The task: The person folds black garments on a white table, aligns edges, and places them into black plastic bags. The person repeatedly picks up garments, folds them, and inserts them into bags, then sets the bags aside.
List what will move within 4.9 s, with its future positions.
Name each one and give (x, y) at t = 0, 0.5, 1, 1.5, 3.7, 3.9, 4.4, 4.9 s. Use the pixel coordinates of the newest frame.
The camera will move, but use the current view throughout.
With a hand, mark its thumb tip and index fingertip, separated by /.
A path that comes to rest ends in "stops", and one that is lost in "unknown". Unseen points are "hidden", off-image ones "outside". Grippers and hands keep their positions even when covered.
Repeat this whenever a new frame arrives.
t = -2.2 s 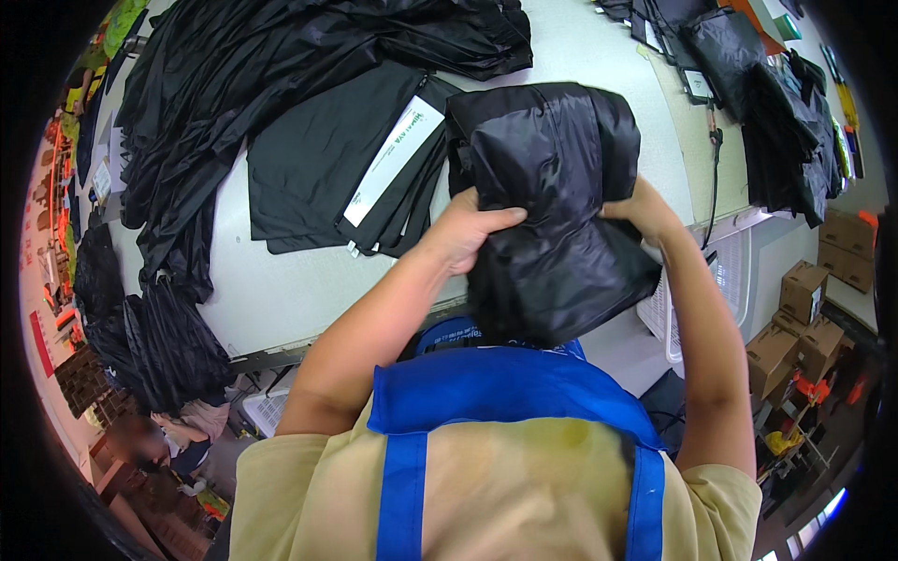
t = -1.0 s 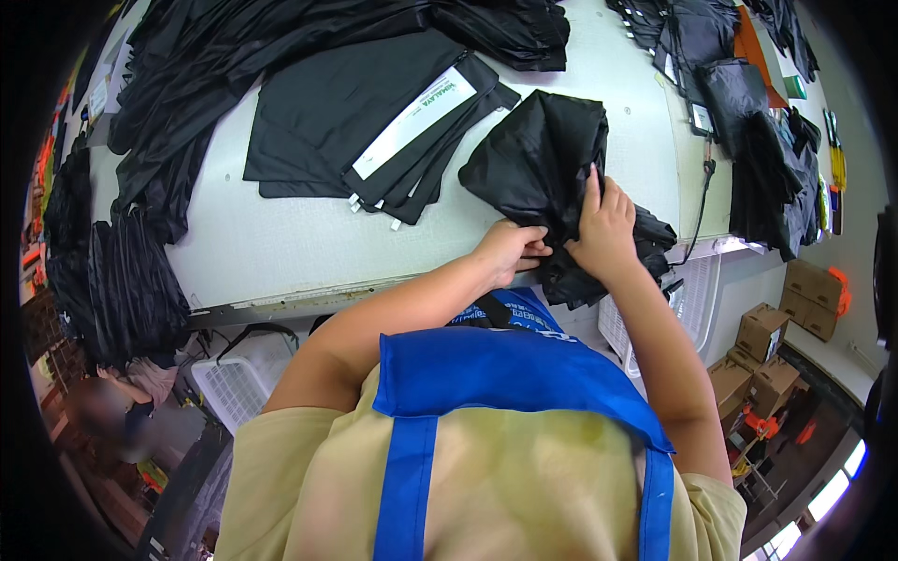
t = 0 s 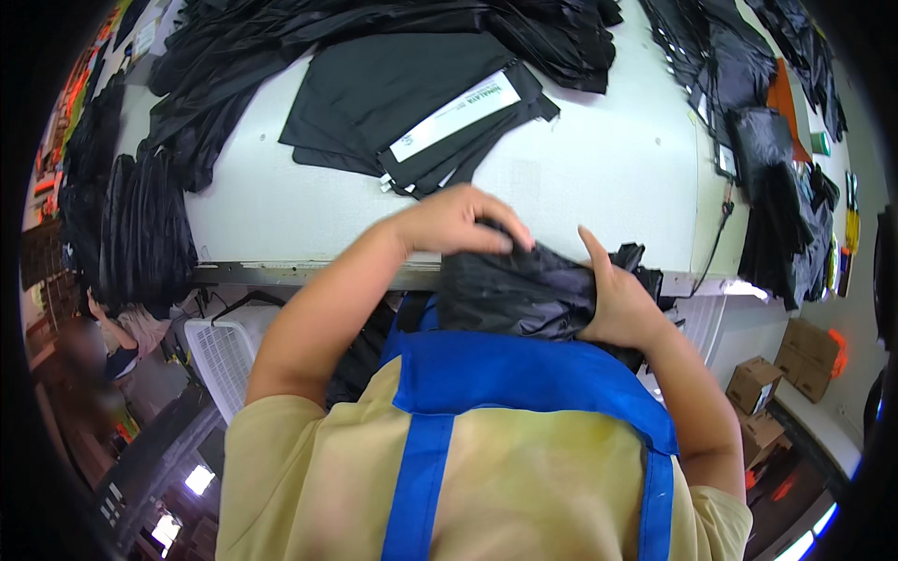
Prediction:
folded black garment: (540, 295) (557, 236) (485, 238) (531, 251) (505, 264) (522, 257) (502, 270) (493, 278)
black bag with printed label: (407, 98) (397, 97) (384, 100) (394, 90) (516, 149) (523, 142) (510, 156) (486, 162)
left hand: (502, 251)/(526, 243) (420, 124)/(419, 101) (394, 178)/(415, 160) (457, 244)/(457, 222) (467, 218)/(495, 220) (488, 235)/(481, 192) (485, 241)/(486, 207) (474, 248)/(485, 224)
right hand: (577, 332)/(582, 242) (596, 284)/(600, 234) (540, 244)/(530, 203) (511, 214)/(526, 183) (517, 187)/(533, 153) (528, 175)/(543, 142) unknown

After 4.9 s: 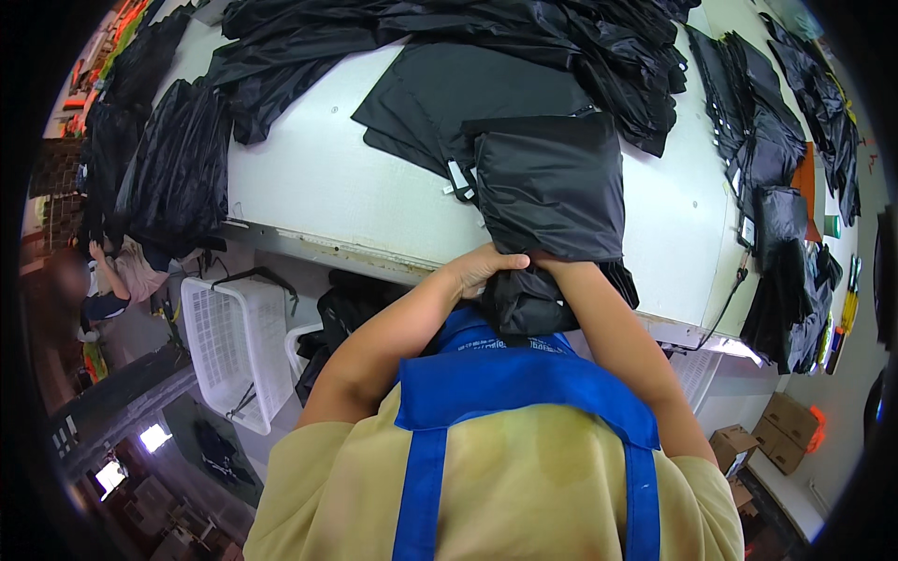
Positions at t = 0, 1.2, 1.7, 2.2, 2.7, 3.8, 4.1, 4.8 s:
folded black garment: (536, 297) (518, 284) (546, 292) (546, 315) (566, 216) (579, 232) (602, 234) (612, 235)
black bag with printed label: (550, 189) (550, 181) (552, 189) (583, 206) (618, 270) (615, 288) (626, 285) (624, 288)
left hand: (529, 265)/(535, 247) (516, 260)/(523, 255) (508, 275)/(507, 232) (512, 293)/(496, 234) (553, 208)/(538, 191) (580, 224)/(549, 218) (603, 259)/(579, 227) (613, 255)/(597, 237)

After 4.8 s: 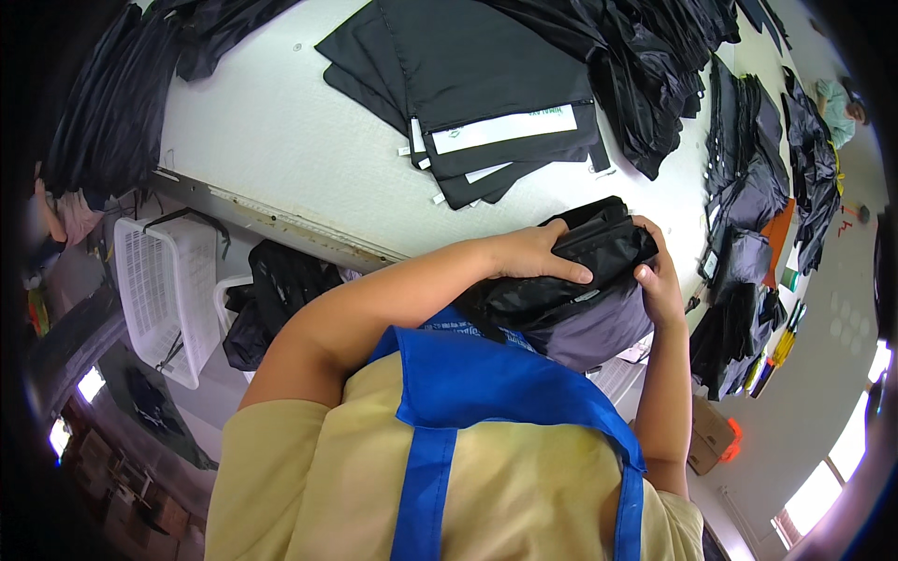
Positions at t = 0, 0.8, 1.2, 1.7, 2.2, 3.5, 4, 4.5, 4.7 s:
folded black garment: (589, 257) (597, 290) (569, 292) (565, 290) (537, 295) (566, 224) (558, 240) (542, 237) hidden
black bag with printed label: (589, 316) (607, 328) (600, 330) (598, 328) (591, 302) (606, 259) (604, 256) stops
left hand: (588, 283)/(568, 249) (594, 327)/(595, 282) (562, 272)/(563, 271) (567, 242)/(555, 231) (569, 229)/(562, 225) (518, 220)/(515, 211) (531, 239)/(520, 239) (529, 242)/(516, 239) (519, 235)/(507, 231)
right hand: (637, 272)/(630, 222) (624, 301)/(622, 225) (620, 292)/(621, 257) (620, 268)/(625, 240) (577, 226)/(605, 204) (555, 265)/(580, 236) (552, 261)/(557, 234) (526, 254)/(538, 222) (520, 243)/(539, 206)

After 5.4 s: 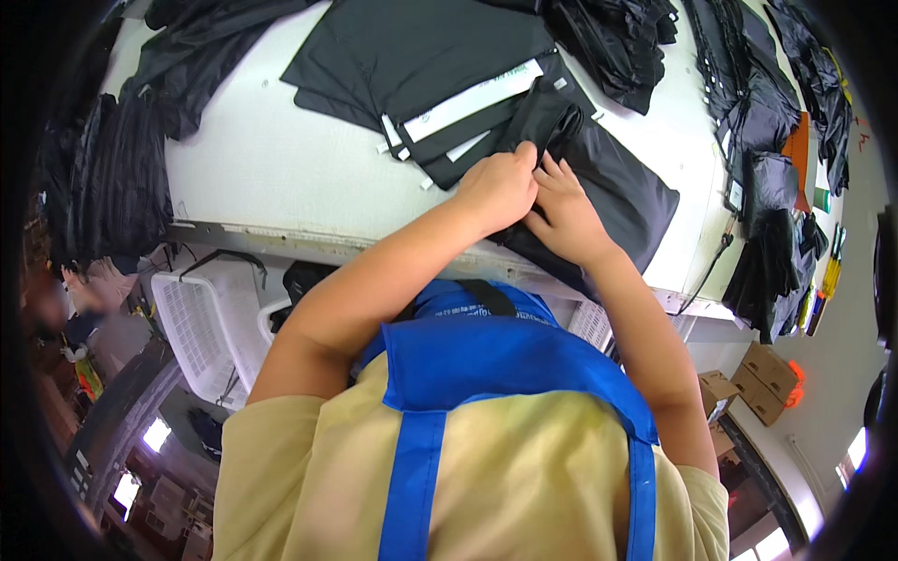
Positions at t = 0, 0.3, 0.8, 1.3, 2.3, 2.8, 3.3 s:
black bag with printed label: (600, 196) (600, 197) (598, 204) (595, 204) (614, 220) (673, 406) (653, 324)
left hand: (529, 172)/(524, 164) (535, 142)/(525, 138) (553, 164)/(543, 152) (546, 157)/(539, 145) (557, 207)/(553, 184) (629, 387)/(656, 355) (565, 333)/(572, 300)
right hand: (530, 208)/(528, 174) (540, 188)/(555, 137) (570, 175)/(590, 132) (513, 253)/(512, 246) (559, 244)/(616, 213) (674, 463)/(681, 450) (621, 354)/(625, 347)

